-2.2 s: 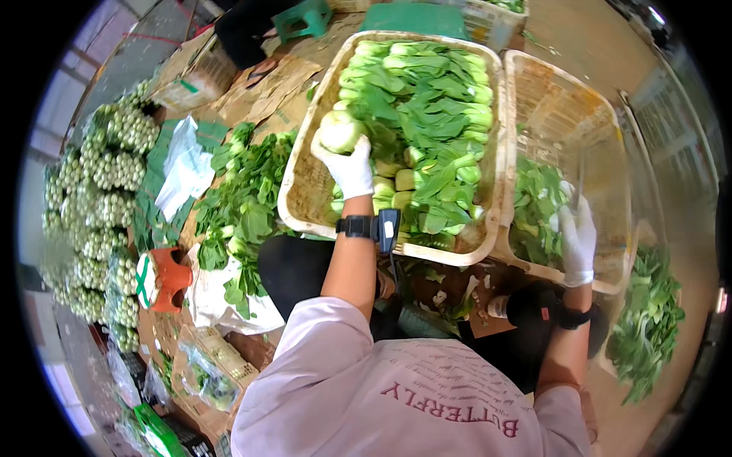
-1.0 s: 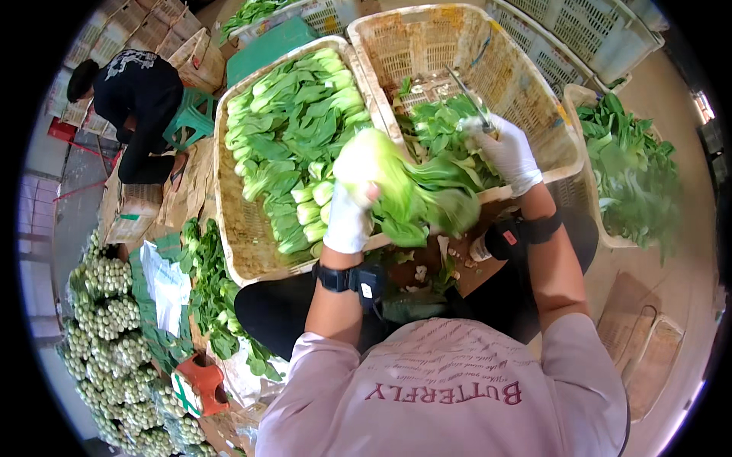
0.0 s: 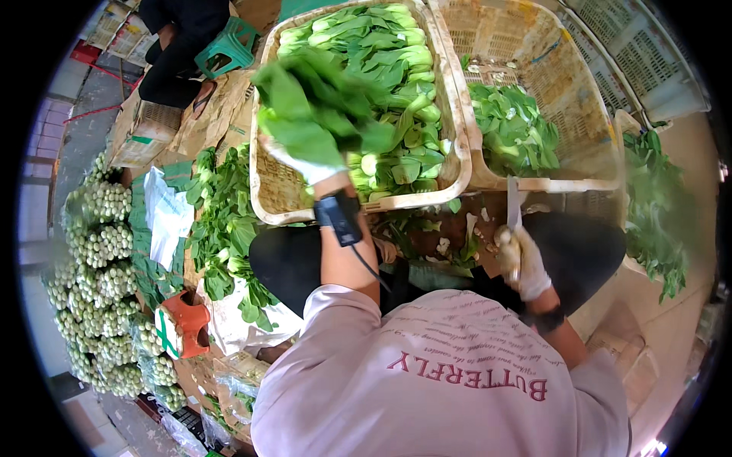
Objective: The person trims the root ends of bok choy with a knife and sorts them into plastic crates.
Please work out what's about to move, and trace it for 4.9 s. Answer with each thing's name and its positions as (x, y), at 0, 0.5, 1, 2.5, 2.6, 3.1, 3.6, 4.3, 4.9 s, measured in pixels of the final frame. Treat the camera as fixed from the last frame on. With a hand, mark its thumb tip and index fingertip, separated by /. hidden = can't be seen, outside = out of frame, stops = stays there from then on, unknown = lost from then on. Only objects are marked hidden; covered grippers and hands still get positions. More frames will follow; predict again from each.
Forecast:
steel knife with wooden handle: (514, 215) (526, 119) (533, 82) (546, 112) (537, 98) (538, 101) (561, 98) (588, 108) (509, 135)
head of bok choy: (311, 112) (226, 262) hidden hidden hidden hidden hidden hidden hidden
head of bok choy: hidden (305, 118) (304, 119) (513, 147) (517, 150) (518, 169) (500, 177) (504, 142) (489, 162)
left hand: (262, 136)/(283, 104) (202, 232)/(209, 215) (288, 113)/(304, 108) (528, 166)/(517, 122) (519, 158)/(509, 118) (523, 147)/(515, 135) (504, 164)/(507, 151) (469, 76)/(476, 79) (465, 105)/(470, 105)
right hand: (516, 225)/(507, 239) (523, 144)/(512, 156) (525, 109)/(518, 112) (551, 140)/(550, 139) (534, 135)/(528, 125) (532, 144)/(526, 126) (553, 145)/(539, 128) (571, 123)/(557, 119) (505, 165)/(500, 155)

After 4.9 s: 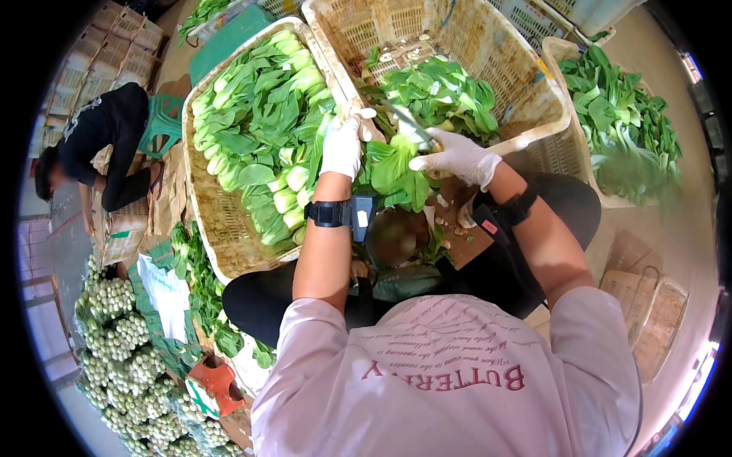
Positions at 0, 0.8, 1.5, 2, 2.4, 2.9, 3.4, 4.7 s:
steel knife with wooden handle: (409, 126) (410, 122) (509, 49) (448, 165) (484, 176) (469, 84) (487, 85) (462, 57)
head of bok choy: (397, 163) (408, 182) (443, 79) (307, 125) (339, 125) (423, 102) (438, 96) hidden
left hand: (356, 114)/(362, 111) (356, 102)/(370, 95) (425, 143)/(414, 124) (305, 141)/(321, 122) (352, 141)/(344, 136) (358, 145)/(342, 136) (305, 142)/(304, 148) (230, 163)/(242, 153)
right hand: (412, 162)/(412, 148) (421, 152)/(408, 140) (492, 71)/(487, 58) (449, 174)/(439, 183) (466, 212)/(459, 205) (440, 118)/(445, 120) (469, 111)/(453, 105) (453, 83)/(447, 89)

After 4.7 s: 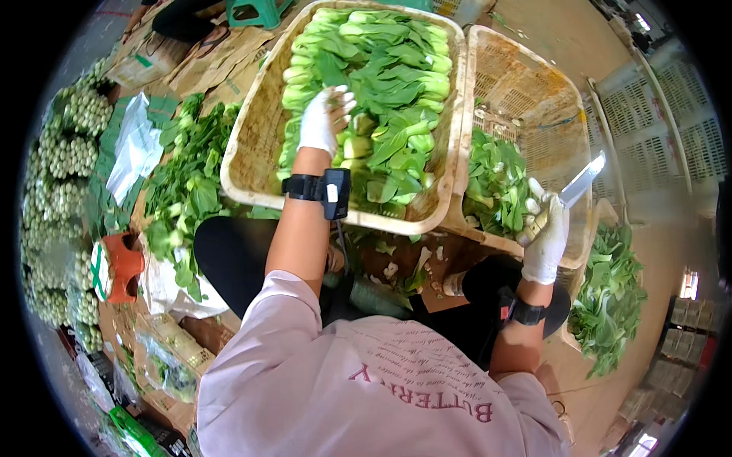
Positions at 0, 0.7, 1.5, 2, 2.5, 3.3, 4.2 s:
steel knife with wooden handle: (576, 187) (596, 202) (489, 194) (558, 201) (563, 176) (541, 180) hidden
head of bok choy: (419, 105) (425, 89) (500, 186) (512, 202) (521, 187) (526, 172) (574, 164)
left hand: (330, 87)/(344, 89) (422, 104)/(422, 75) (501, 216)/(503, 166) (513, 229)/(509, 168) (514, 210)/(538, 192) (503, 210)/(540, 196) (520, 201)/(515, 190)
right hand: (558, 197)/(550, 196) (574, 208)/(562, 199) (515, 217)/(519, 216) (551, 223)/(552, 222) (542, 201)/(527, 202) (541, 195)/(520, 187) (574, 190)/(558, 186)

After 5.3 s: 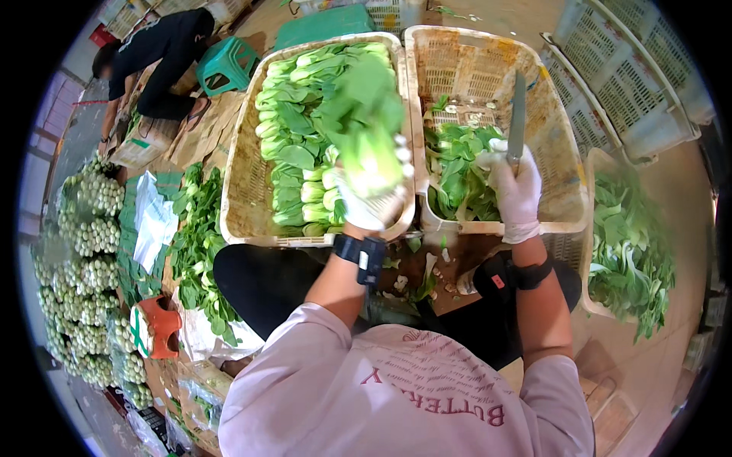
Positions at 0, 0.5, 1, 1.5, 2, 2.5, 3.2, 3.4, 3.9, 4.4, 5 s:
steel knife with wooden handle: (516, 126) (531, 116) (530, 123) (504, 132) (444, 165) (532, 152) (478, 124) (526, 125) (491, 140) (516, 117) (544, 118)
head of bok choy: (371, 75) (371, 75) (374, 63) (367, 76) (465, 146) (527, 148) (472, 118) (456, 121) (445, 130) (426, 123) (427, 153)
left hand: (328, 158)/(386, 138) (201, 189)/(214, 185) (389, 77)/(390, 62) (377, 113)/(357, 83) (468, 180)/(463, 155) (488, 188)/(464, 112) (438, 148)/(438, 142) (430, 145)/(445, 141) (428, 144)/(443, 143) (422, 155)/(423, 142) (426, 190)/(395, 160)
right hand: (496, 155)/(497, 144) (508, 139)/(508, 124) (517, 148)/(517, 137) (498, 160)/(505, 139) (474, 187)/(482, 182) (530, 177)/(529, 177) (471, 165)/(495, 123) (485, 161)/(505, 136) (470, 164)/(485, 158) (496, 148)/(494, 148) (467, 176)/(467, 154)

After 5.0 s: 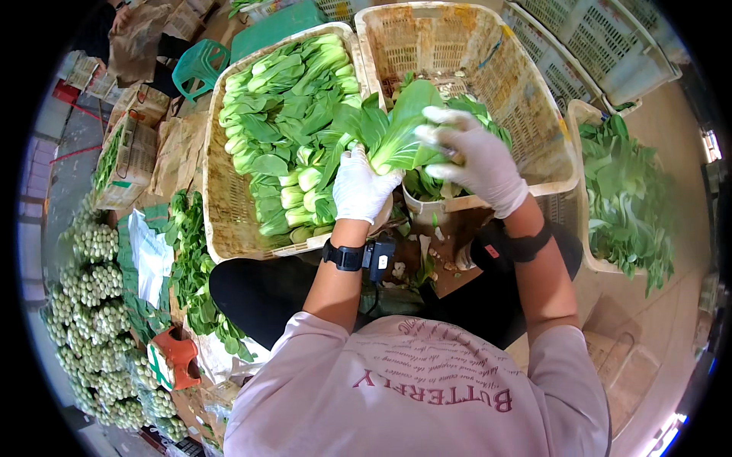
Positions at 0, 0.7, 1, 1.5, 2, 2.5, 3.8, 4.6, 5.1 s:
steel knife with wooden handle: (510, 78) (542, 75) (501, 79) (469, 91) (509, 83) (396, 138) (461, 90) (420, 172) (425, 178)
head of bok choy: (387, 139) (373, 128) (372, 137) (389, 148) (342, 143) (354, 143) (436, 156) (416, 177) (422, 179)
left hand: (400, 175)/(363, 150) (373, 159)/(379, 140) (336, 164)/(385, 140) (346, 162)/(400, 148) (311, 154)/(347, 138) (346, 144)/(376, 135) (367, 147)/(381, 123) (428, 188)/(417, 156) (435, 192)/(425, 155)
right hand: (437, 154)/(432, 131) (523, 104)/(526, 89) (487, 109)/(485, 106) (438, 130)/(441, 128) (492, 115)/(490, 104) (409, 163)/(409, 135) (439, 148)/(447, 108) (453, 174)/(454, 162) (460, 179)/(460, 164)

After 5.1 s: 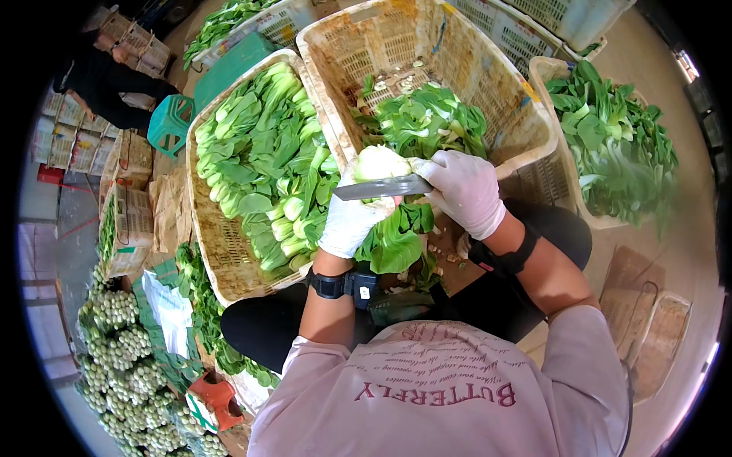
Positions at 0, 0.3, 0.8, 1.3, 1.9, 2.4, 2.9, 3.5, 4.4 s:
steel knife with wooden handle: (387, 187) (390, 186) (441, 89) (428, 84) (413, 78) (365, 86) (389, 99) (348, 170) hidden
head of bok choy: (384, 189) (387, 196) (233, 219) hidden hidden hidden hidden hidden hidden
head of bok choy: hidden hidden hidden (202, 181) (202, 162) (187, 172) (360, 135) (349, 154) (362, 177)
left hand: (400, 198)/(382, 163) (402, 211)/(386, 170) (194, 250)/(211, 204) (161, 323)/(160, 322) (216, 170)/(210, 156) (204, 160)/(229, 157) (343, 168)/(350, 168) (375, 183)/(347, 150) (383, 195)/(348, 160)
right hand: (423, 178)/(419, 164) (428, 172)/(419, 161) (456, 122)/(452, 104) (435, 109)/(427, 99) (412, 105)/(411, 96) (372, 118)/(373, 119) (382, 121)/(380, 139) (387, 170)/(388, 158) (459, 136)/(463, 132)

